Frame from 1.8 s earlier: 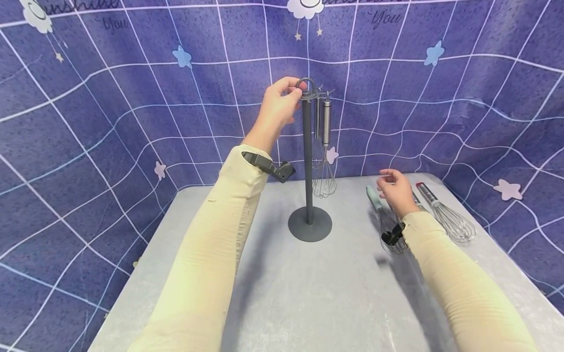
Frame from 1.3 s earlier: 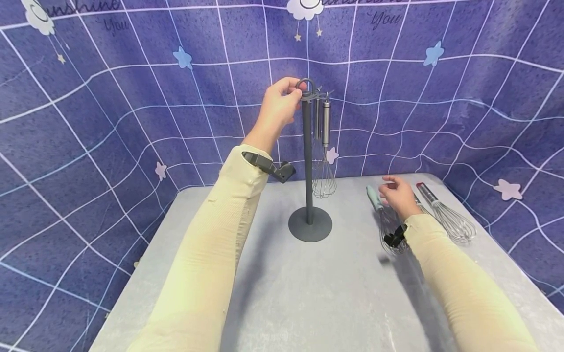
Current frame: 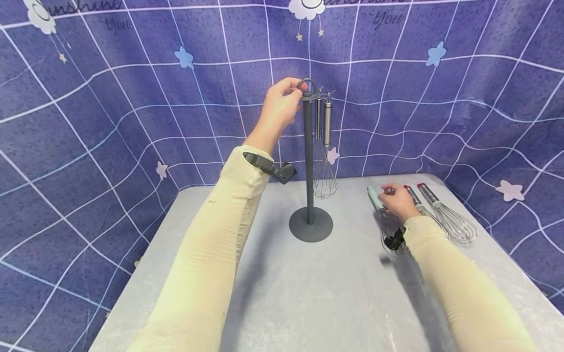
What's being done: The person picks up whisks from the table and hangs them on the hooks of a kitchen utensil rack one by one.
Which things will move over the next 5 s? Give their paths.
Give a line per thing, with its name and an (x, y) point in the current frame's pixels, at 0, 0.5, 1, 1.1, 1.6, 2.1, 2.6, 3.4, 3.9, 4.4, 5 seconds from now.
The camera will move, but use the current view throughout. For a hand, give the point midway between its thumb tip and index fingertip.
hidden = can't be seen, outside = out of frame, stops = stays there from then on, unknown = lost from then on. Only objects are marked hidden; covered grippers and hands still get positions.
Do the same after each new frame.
mint green handled whisk: (382, 212) (382, 212) (382, 212) (382, 212) (382, 212) (382, 212) (382, 212) (379, 213) (380, 212) (380, 206) (378, 200)
right hand: (375, 191) (375, 194) (373, 198) (373, 199) (373, 202) (373, 203) (373, 203) (372, 203) (373, 202) (373, 197) (371, 191)

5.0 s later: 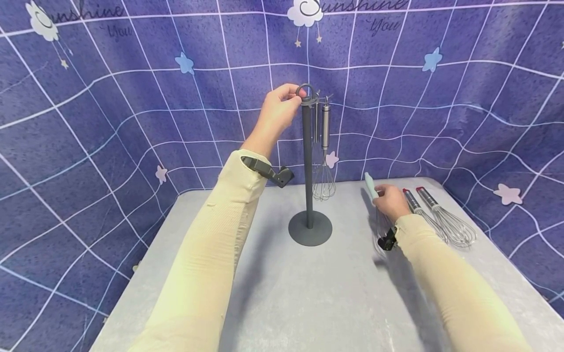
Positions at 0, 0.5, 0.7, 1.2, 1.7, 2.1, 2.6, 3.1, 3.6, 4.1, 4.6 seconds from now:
mint green handled whisk: (376, 203) (375, 198) (374, 196) (373, 191) (372, 189) (371, 186) (368, 184) (368, 182) (368, 179) stops
right hand: (370, 194) (368, 188) (367, 186) (367, 182) (365, 179) (365, 178) (361, 175) (363, 173) (362, 170) (362, 168) (360, 166)

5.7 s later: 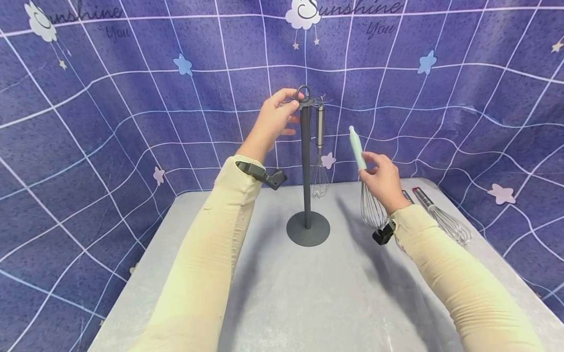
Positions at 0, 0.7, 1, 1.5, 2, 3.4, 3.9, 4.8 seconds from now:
mint green handled whisk: (363, 172) (364, 168) (364, 166) (363, 162) (364, 159) (359, 155) (357, 154) (354, 154)
right hand: (356, 162) (356, 158) (357, 156) (356, 151) (357, 148) (353, 143) (350, 141) (347, 142)

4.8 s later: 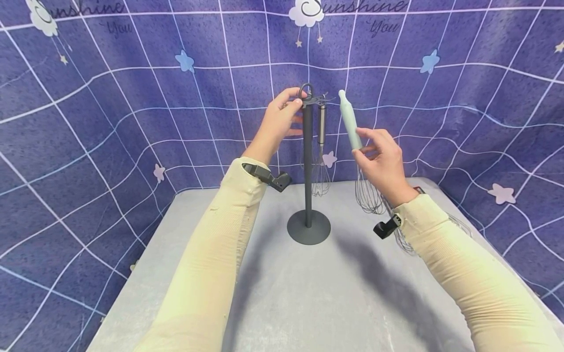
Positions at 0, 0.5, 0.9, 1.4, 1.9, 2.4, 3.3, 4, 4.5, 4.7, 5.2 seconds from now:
mint green handled whisk: (357, 153) (356, 152) (355, 152) (352, 153) (351, 154) (347, 154) (341, 155) (332, 156) (328, 155) stops
right hand: (350, 140) (349, 141) (347, 141) (345, 142) (344, 143) (341, 144) (334, 146) (326, 145) stops

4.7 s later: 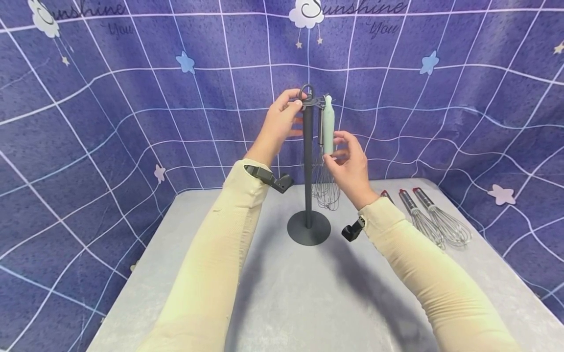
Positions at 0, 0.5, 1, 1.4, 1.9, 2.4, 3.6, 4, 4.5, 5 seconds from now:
left hand: (298, 100) (298, 100) (298, 99) (298, 99) (298, 100) (298, 100) (297, 100) (296, 92) (296, 89) (295, 82)
right hand: (324, 145) (323, 145) (323, 145) (325, 146) (328, 146) (342, 140) (367, 132) (364, 135) (365, 139) (367, 140)

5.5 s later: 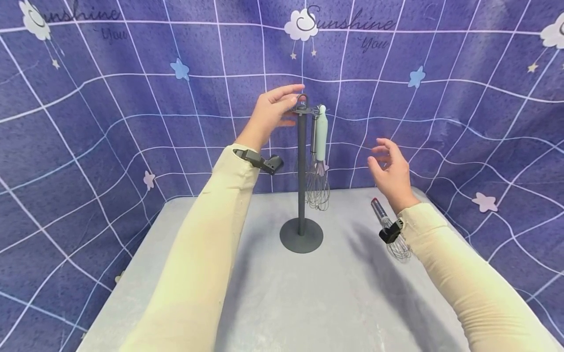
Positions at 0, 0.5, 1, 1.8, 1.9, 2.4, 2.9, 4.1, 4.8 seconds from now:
right hand: (368, 149) (382, 159) (388, 164) (389, 167) (389, 167) (389, 171) (386, 180) (379, 198) (378, 205)

